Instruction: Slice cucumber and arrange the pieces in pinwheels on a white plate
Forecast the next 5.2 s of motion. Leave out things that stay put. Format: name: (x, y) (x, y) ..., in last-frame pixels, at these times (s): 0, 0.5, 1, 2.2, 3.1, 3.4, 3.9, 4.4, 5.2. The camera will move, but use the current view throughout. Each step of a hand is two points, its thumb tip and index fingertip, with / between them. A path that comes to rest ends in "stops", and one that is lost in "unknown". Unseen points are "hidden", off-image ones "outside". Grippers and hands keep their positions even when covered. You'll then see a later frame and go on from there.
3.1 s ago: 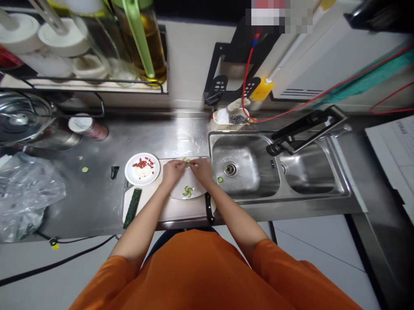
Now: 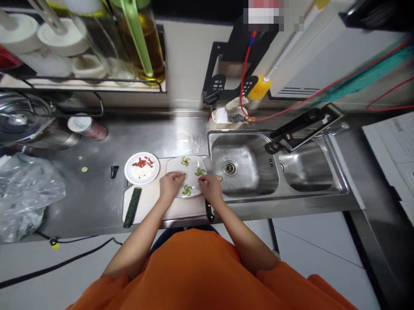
left hand: (183, 175)/(184, 176) (201, 174)/(201, 176) (200, 174)/(200, 176) (193, 173)/(193, 173) (142, 173)/(141, 171) (142, 169)/(138, 168) (144, 174)/(143, 174) (186, 191)/(187, 191) (187, 192)/(188, 191)
right hand: (201, 179)/(198, 181) (207, 174)/(205, 175) (205, 173)/(202, 172) (204, 172)/(201, 172) (202, 178)/(199, 178) (199, 180)/(196, 181) (200, 181)/(197, 182) (193, 188)/(192, 188) (191, 188)/(190, 191)

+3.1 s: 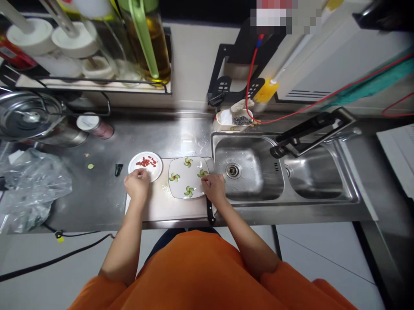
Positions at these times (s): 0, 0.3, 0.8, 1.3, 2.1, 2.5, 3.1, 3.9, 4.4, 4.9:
left hand: (145, 172)/(144, 170) (145, 168)/(142, 167) (146, 173)/(145, 173) (188, 192)/(188, 192) (189, 193)/(189, 192) (188, 193)/(188, 192) (166, 190)/(164, 185) (174, 190)/(174, 187) (172, 190)/(172, 186) (171, 191)/(170, 187)
right hand: (204, 180)/(201, 180) (200, 182)/(198, 183) (201, 183)/(199, 183) (194, 190)/(193, 190) (192, 190)/(192, 192) (193, 189)/(193, 191) (216, 185)/(212, 180) (213, 184)/(208, 180) (211, 184)/(208, 180) (198, 185)/(200, 176)

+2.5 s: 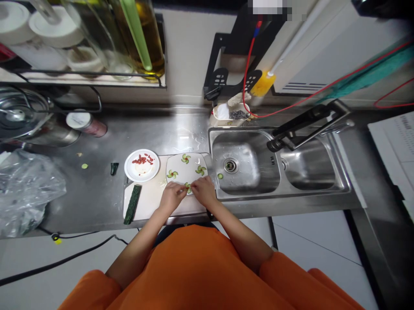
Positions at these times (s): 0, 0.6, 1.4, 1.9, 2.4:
left hand: (187, 189)/(187, 189) (165, 187)/(162, 183) (173, 187)/(172, 184) (171, 187)/(170, 183) (169, 188)/(168, 184)
right hand: (192, 186)/(192, 187) (214, 180)/(211, 176) (212, 180)/(206, 176) (209, 179)/(206, 175) (197, 181)/(199, 172)

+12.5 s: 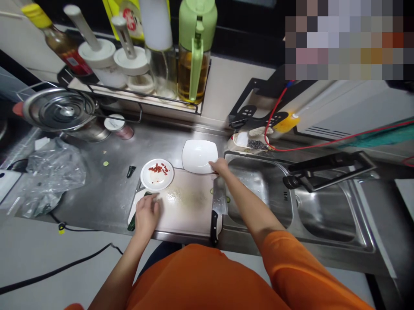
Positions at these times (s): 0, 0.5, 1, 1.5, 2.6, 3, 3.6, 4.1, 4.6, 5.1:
long dark green cucumber piece: (136, 215) (141, 207) (165, 210) (183, 210) stops
black-handled cleaver: (217, 210) (217, 210) (216, 203) (223, 207) (196, 201) (198, 213) (199, 213) (199, 212) (196, 209) (193, 205)
left hand: (157, 201)/(157, 195) (147, 204)/(142, 197) (170, 209)/(169, 201) (187, 210)/(190, 200) (189, 210)/(191, 203) stops
right hand: (209, 163)/(214, 163) (206, 163)/(215, 162) (212, 201)/(219, 196) (223, 220)/(225, 211) (207, 221)/(200, 213) (212, 237)/(205, 226) (214, 239)/(206, 228) (213, 236)/(205, 229) (211, 231)/(204, 226) (206, 223)/(200, 219)

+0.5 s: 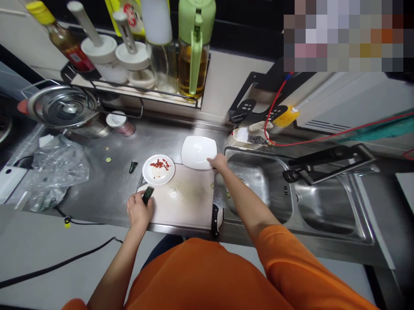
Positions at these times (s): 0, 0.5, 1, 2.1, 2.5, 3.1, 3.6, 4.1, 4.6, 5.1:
long dark green cucumber piece: (144, 201) (167, 204) (185, 204) stops
black-handled cleaver: (217, 204) (217, 197) (223, 201) (197, 195) (200, 207) (200, 207) (200, 206) (198, 204) (194, 199) (200, 208)
left hand: (150, 198)/(144, 192) (172, 203)/(171, 196) (189, 204)/(192, 194) (190, 204)/(193, 198) stops
right hand: (207, 159)/(215, 158) (213, 196)/(220, 191) (224, 214)/(226, 205) (208, 215)/(201, 208) (213, 230)/(206, 219) (216, 231)/(207, 221) (214, 229)/(207, 222) (212, 224)/(205, 220) (207, 217)/(201, 213) (216, 233)/(207, 225)

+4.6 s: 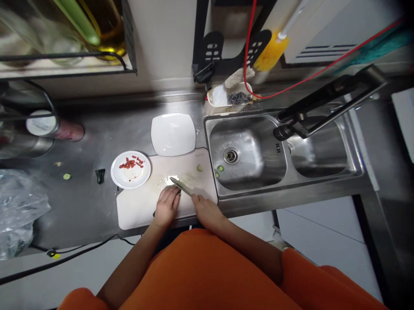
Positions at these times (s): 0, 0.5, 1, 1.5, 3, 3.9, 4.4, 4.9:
black-handled cleaver: (184, 188) (192, 196) (192, 195) (191, 195) (193, 197) (189, 193) (184, 189) (189, 192)
right hand: (201, 203)/(194, 200) (212, 217)/(203, 210) (212, 218)/(203, 211) (211, 216)/(202, 209) (213, 218)/(204, 212) (207, 211)/(199, 207) (201, 203)/(194, 200) (209, 213)/(201, 207)

